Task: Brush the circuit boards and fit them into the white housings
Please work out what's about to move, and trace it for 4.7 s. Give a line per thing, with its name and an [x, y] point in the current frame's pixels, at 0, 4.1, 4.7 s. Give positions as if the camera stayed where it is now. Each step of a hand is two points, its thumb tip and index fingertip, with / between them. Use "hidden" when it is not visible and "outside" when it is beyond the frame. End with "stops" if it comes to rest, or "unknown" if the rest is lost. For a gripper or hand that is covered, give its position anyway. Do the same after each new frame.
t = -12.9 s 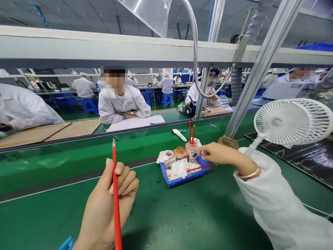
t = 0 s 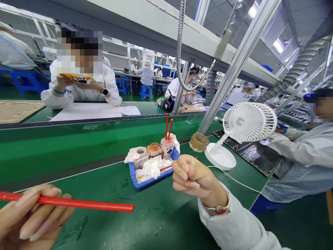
red-handled brush: hidden [186, 152] [153, 138]
right hand: [188, 170]/[187, 173] [202, 166]/[199, 162] [188, 169]/[188, 149]

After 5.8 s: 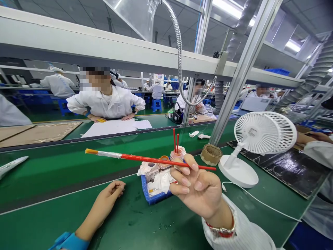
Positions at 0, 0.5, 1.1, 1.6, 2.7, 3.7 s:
red-handled brush: [151, 159] [151, 162] [82, 175] [32, 204] [36, 202] [44, 201]
left hand: [124, 183]/[125, 185] [123, 183]/[125, 186] [59, 162]/[72, 168] [21, 168]/[15, 177] [31, 166]/[23, 180] [48, 162]/[40, 181]
right hand: [200, 192]/[197, 171] [194, 193]/[192, 173] [138, 191]/[131, 167] [173, 174]/[173, 148] [156, 151]/[153, 145] [153, 153]/[148, 148]

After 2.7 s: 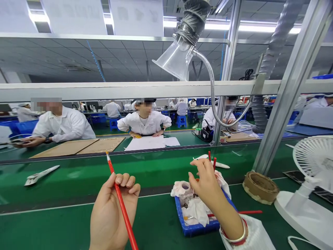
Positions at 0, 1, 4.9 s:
red-handled brush: [121, 200] [124, 200] [284, 239]
white housing with wired green circuit board: [220, 165] hidden [164, 236]
left hand: [119, 172]/[116, 182] [126, 171]/[122, 184] [169, 208]/[172, 191]
right hand: [193, 172]/[190, 165] [190, 173]/[185, 167] outside

